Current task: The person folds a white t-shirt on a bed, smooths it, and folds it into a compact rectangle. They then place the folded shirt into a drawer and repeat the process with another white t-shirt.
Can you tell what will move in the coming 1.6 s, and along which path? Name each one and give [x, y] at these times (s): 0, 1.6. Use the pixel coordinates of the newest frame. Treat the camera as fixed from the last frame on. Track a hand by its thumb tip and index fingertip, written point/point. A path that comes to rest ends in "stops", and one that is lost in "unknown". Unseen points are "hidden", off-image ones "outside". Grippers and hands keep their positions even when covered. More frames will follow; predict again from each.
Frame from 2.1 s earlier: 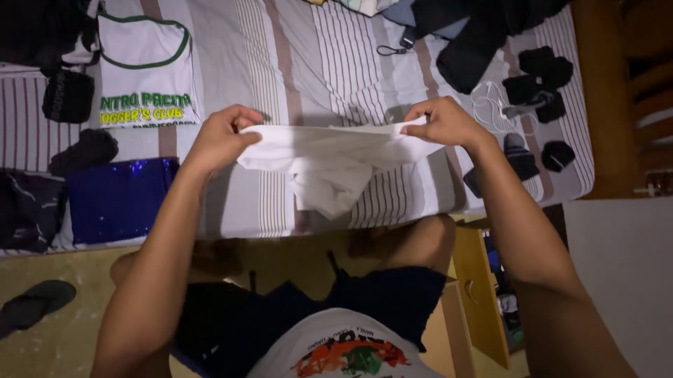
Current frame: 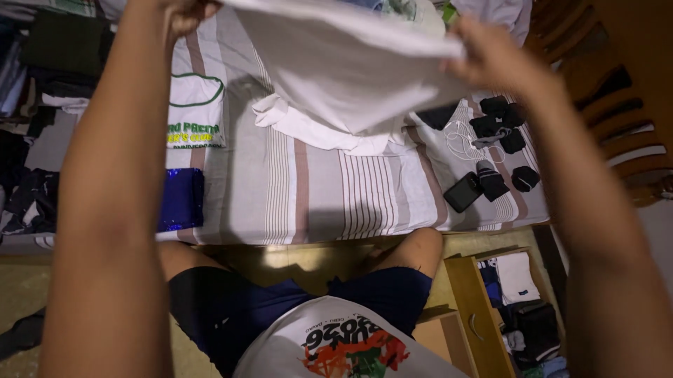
white t-shirt: [336, 73] [335, 135]
right hand: [452, 66]/[451, 50] [491, 139]/[479, 120]

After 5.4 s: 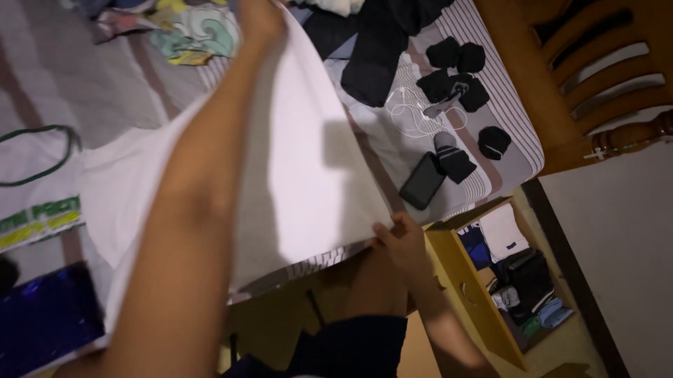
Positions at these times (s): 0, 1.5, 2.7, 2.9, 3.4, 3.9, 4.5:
white t-shirt: [268, 178] [254, 200] [248, 189] [246, 189] [249, 186] [245, 193] [250, 196]
right hand: [375, 225]/[387, 230] [397, 214]/[409, 208] [300, 205]/[303, 176] [322, 190]/[328, 162] [228, 227]/[228, 190] [162, 260]/[158, 222] [260, 203]/[256, 174]

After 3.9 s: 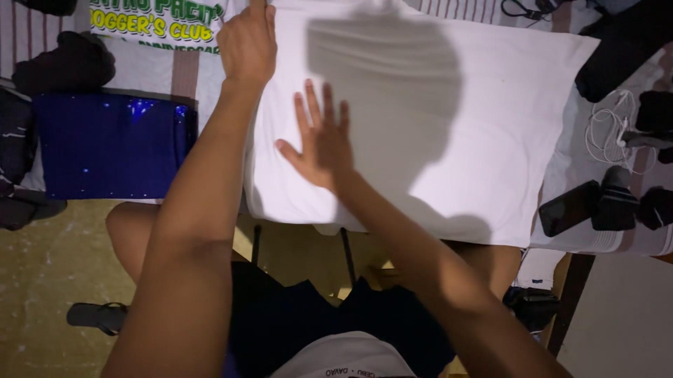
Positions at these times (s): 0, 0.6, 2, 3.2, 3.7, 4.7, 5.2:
white t-shirt: [405, 121] [402, 125] [403, 125] [432, 102] [414, 96] [379, 98] [386, 95]
left hand: [268, 6]/[261, 12] [270, 6]/[264, 9] [232, 173]/[228, 161] outside unknown
right hand: [278, 143]/[293, 95] [402, 137]/[422, 102] [289, 179]/[289, 142] [405, 127]/[421, 86] [414, 48]/[436, 4] [466, 57]/[494, 24] [413, 87]/[431, 44]

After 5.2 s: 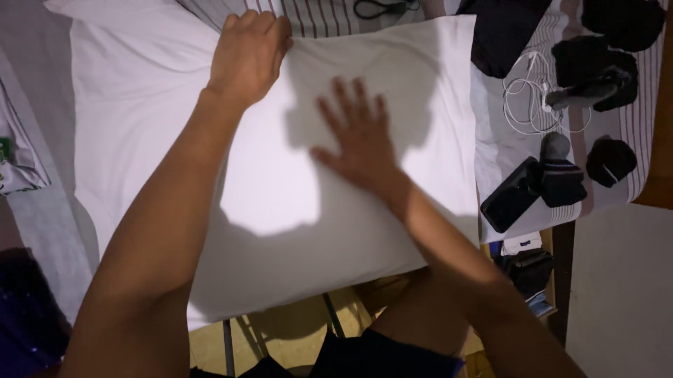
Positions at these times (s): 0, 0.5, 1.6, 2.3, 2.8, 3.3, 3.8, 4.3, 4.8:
white t-shirt: [284, 168] [283, 163] [285, 154] [300, 199] [300, 233] [290, 253] [295, 246] [287, 221] [304, 226]
left hand: [286, 39]/[281, 37] [279, 36]/[276, 39] [289, 39]/[283, 25] [196, 276]/[162, 239] [97, 278]/[92, 279] [264, 309]/[248, 280] [249, 334]/[222, 297] [318, 336]/[304, 289] [191, 321]/[126, 334]
right hand: [312, 151]/[319, 98] [358, 98]/[366, 52] [438, 29]/[468, 45] [418, 224]/[442, 195] [337, 268]/[365, 228] [279, 300]/[283, 261] [470, 259]/[476, 252] [461, 241]/[470, 242] [466, 258]/[471, 254]

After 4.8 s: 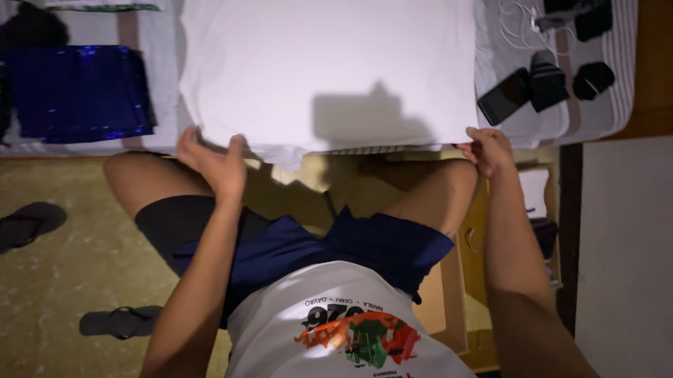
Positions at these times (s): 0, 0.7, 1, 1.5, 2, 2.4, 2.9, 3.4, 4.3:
white t-shirt: [331, 61] [321, 61] [325, 70] [322, 52] [332, 16] [330, 16] [329, 23] [332, 29] [320, 63]
left hand: [241, 137]/[196, 128] [222, 158]/[216, 162] [210, 167]/[202, 167] [190, 104]/[193, 100] [189, 8]/outside [177, 16]/outside [199, 69]/[172, 74] [195, 91]/[188, 88] [190, 92]/[165, 82]
right hand: [467, 128]/[473, 132] [471, 133]/[480, 128] [473, 141]/[479, 137] [500, 93]/[494, 85] [482, 31]/[474, 29] [487, 40]/[495, 32] [469, 70]/[459, 88] [454, 93]/[455, 98] [403, 107]/[416, 96]

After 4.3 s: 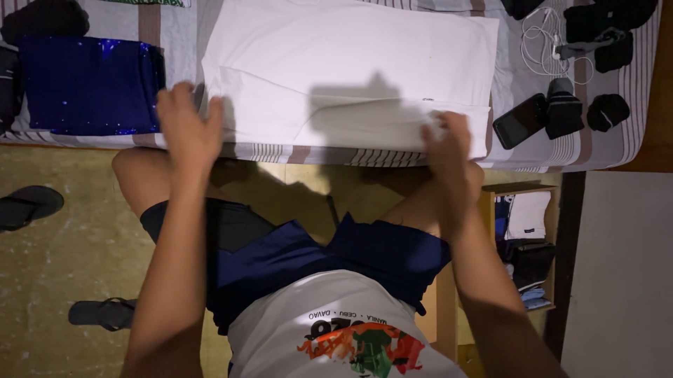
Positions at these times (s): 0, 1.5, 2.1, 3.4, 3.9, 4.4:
white t-shirt: [347, 79] [344, 77] [346, 79] [338, 81] [353, 66] [367, 63]
left hand: [216, 100]/[192, 88] [307, 103]/[292, 72] [291, 96]/[274, 66] [369, 143]/[373, 110] [350, 83]/[344, 52] outside
right hand: [424, 127]/[438, 118] [347, 138]/[354, 105] [430, 125]/[445, 96] [371, 140]/[382, 108] [435, 102]/[459, 75] [490, 21]/[501, 22]

